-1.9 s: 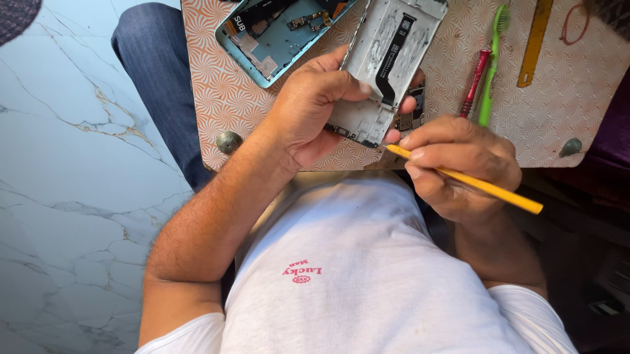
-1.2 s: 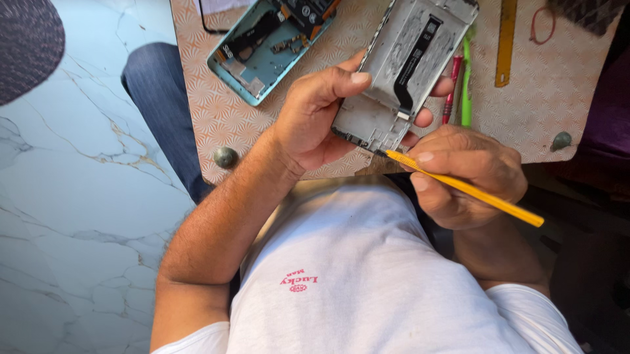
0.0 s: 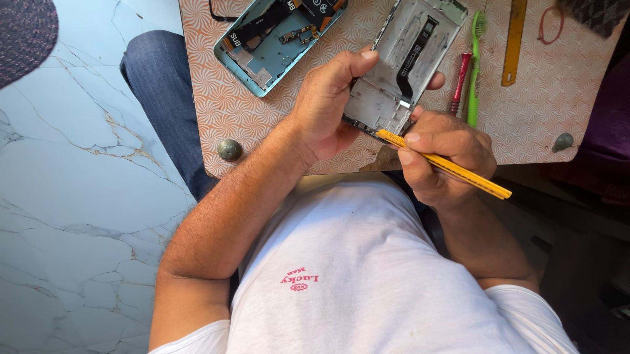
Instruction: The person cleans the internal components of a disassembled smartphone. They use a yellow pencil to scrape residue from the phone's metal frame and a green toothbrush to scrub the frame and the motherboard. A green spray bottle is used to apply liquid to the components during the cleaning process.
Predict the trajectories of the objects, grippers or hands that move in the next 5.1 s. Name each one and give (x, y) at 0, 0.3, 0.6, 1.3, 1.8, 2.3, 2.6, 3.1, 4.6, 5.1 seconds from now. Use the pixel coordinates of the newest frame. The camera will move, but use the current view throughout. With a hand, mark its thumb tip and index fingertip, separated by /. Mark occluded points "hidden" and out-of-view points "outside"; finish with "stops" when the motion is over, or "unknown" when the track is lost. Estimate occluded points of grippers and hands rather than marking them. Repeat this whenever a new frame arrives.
left hand: (371, 52)/(424, 51) (371, 52)/(423, 53) (371, 51)/(424, 54) (375, 55)/(421, 59) (379, 56)/(422, 62) stops
right hand: (407, 147)/(419, 138) (403, 145)/(415, 136) (403, 138)/(416, 131) (408, 138)/(419, 132) (417, 143)/(427, 134) (414, 144)/(426, 135) (416, 145)/(426, 138) (410, 149)/(425, 139) (411, 144)/(423, 139) (416, 137)/(427, 130)

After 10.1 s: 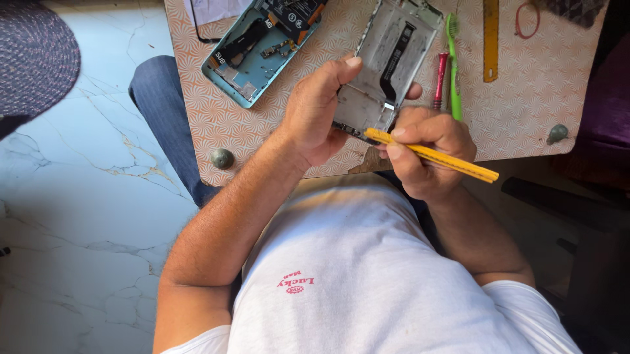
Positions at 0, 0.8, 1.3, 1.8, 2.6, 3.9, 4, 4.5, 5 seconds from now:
yellow pencil-like utility knife: (431, 154) (427, 158) (428, 159) (432, 155) (419, 153) (421, 151) (417, 154) (418, 145) (416, 150)
left hand: (354, 60)/(405, 59) (356, 60)/(407, 64) (354, 61)/(405, 63) (359, 58)/(410, 60) (344, 44)/(406, 56) stops
right hand: (394, 141)/(403, 131) (390, 141)/(401, 134) (391, 143)/(404, 135) (395, 139)/(405, 130) (382, 138)/(397, 130) (385, 138)/(397, 131) (382, 141)/(393, 133) (383, 133)/(395, 126) (381, 140)/(393, 133)

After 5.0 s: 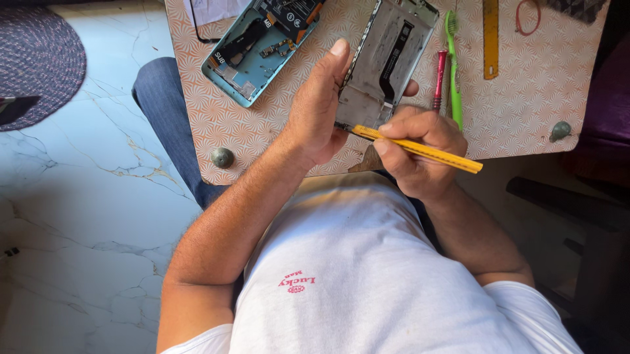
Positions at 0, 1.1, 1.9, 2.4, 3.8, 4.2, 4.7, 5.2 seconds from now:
yellow pencil-like utility knife: (416, 148) (432, 160) (428, 157) (429, 154) (429, 151) (431, 150) (430, 152) (432, 144)
right hand: (381, 138)/(393, 131) (393, 141)/(404, 136) (388, 140)/(401, 134) (391, 136)/(403, 130) (392, 134)/(403, 127) (393, 135)/(404, 129) (392, 137)/(402, 130) (396, 131)/(405, 124)

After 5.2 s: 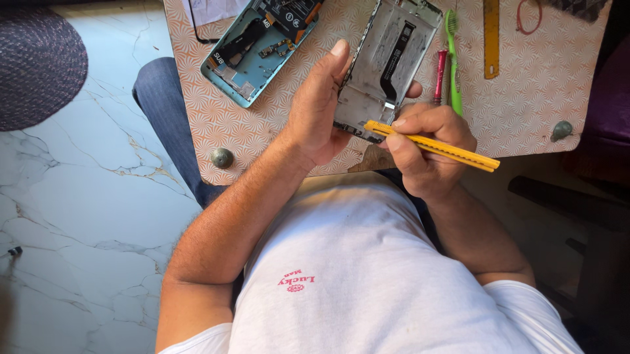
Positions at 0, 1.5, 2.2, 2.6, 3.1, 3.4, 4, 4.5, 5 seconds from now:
phone display with metal frame: (387, 66) (386, 61) (345, 67) (350, 85) (344, 118) (347, 96) (333, 111) (342, 136) (341, 136)
yellow pencil-like utility knife: (431, 145) (420, 145) (516, 104) (485, 70) stops
left hand: (338, 45)/(405, 58) (341, 47)/(402, 55) (303, 61)/(355, 51) (295, 63)/(367, 78) (286, 69)/(359, 116) (296, 128)/(319, 83) (331, 115)/(351, 87) (342, 150)/(365, 123) (342, 149)/(358, 129)
right hand: (395, 132)/(404, 125) (385, 136)/(394, 128) (494, 84)/(497, 83) (495, 71)/(492, 65) (370, 117)/(348, 70) (362, 133)/(375, 56) (453, 90)/(470, 73) (378, 125)/(380, 97) (371, 118)/(370, 109)

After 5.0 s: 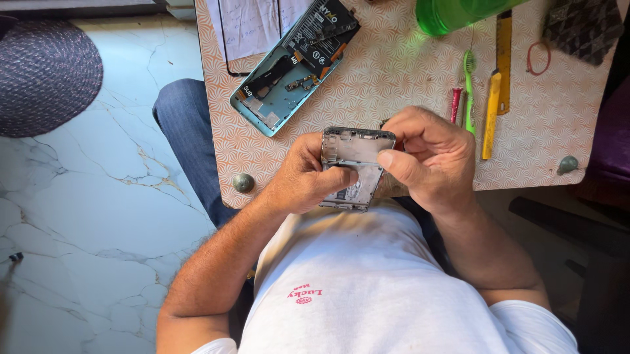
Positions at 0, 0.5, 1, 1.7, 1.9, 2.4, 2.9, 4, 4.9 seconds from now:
phone display with metal frame: (354, 167) (362, 169) (370, 178) (368, 174) (369, 173) (362, 148) (369, 144) (401, 172) (382, 162)
left hand: (353, 178)/(369, 159) (353, 183)/(376, 164) (352, 185)/(384, 163) (352, 182)/(382, 165) (351, 179)/(382, 165) (366, 159)/(373, 141) (363, 179)/(362, 127) (370, 166)/(381, 136) (365, 184)/(364, 148)
right hand: (386, 154)/(385, 145) (389, 172)/(395, 156) (388, 184)/(398, 168) (387, 177)/(395, 164) (387, 175)/(396, 163) (376, 158)/(400, 103) (359, 190)/(368, 110) (443, 188)/(383, 138) (371, 206)/(389, 130)

